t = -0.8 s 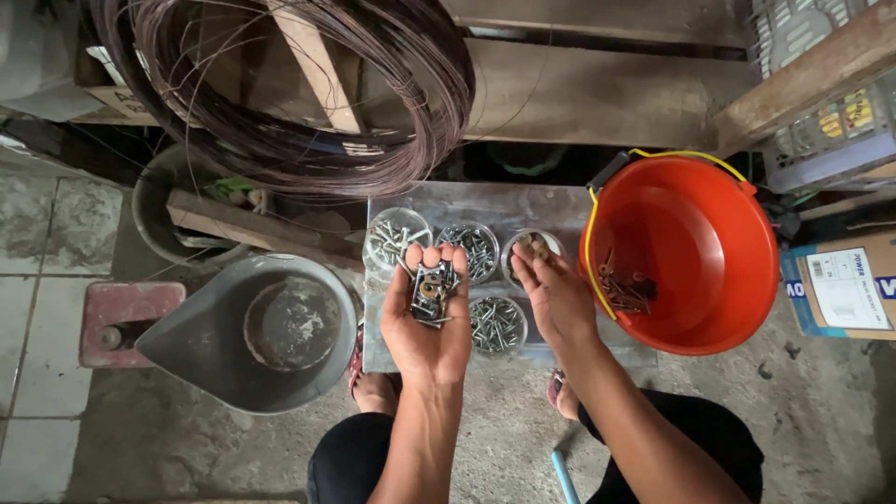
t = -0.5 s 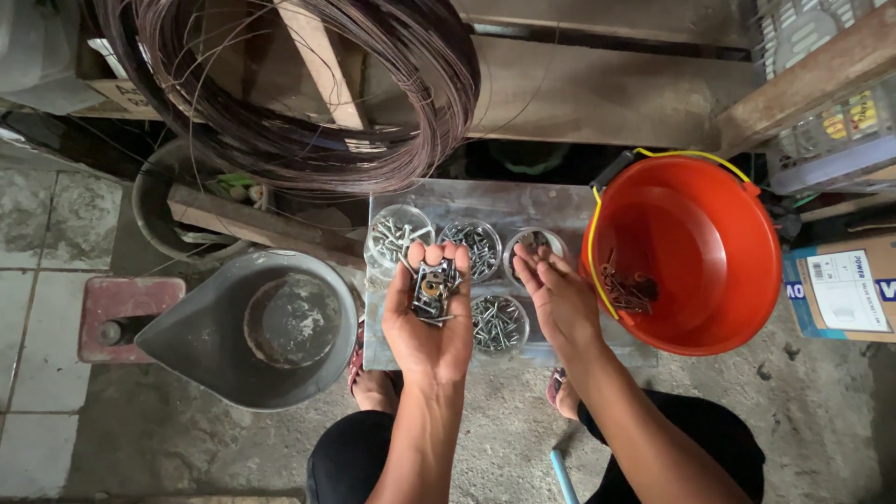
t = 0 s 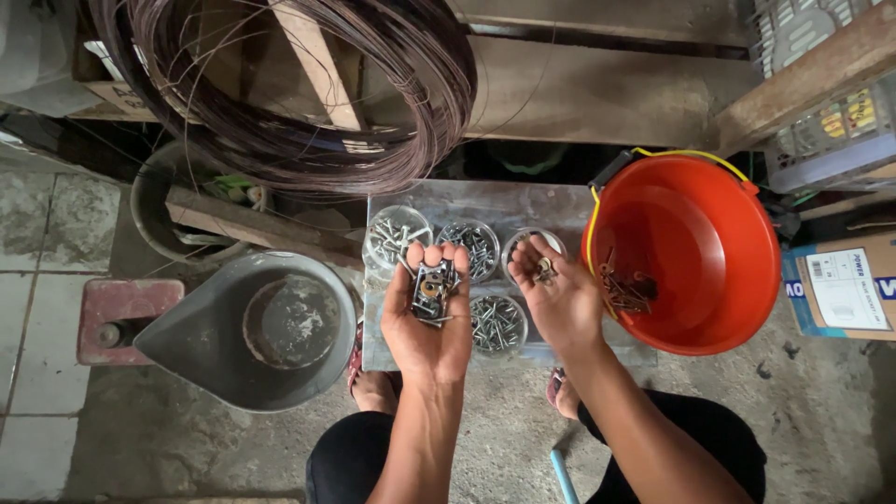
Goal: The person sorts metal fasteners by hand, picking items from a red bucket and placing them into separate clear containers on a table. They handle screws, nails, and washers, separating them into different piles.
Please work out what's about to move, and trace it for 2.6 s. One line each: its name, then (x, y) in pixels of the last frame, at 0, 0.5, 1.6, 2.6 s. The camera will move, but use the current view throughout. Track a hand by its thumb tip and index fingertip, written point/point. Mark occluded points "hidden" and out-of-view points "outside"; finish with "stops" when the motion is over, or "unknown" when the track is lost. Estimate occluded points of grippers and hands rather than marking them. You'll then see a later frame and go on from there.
right hand: (557, 265)/(535, 241) (550, 282)/(543, 240) (543, 264)/(546, 234) (555, 269)/(545, 232)

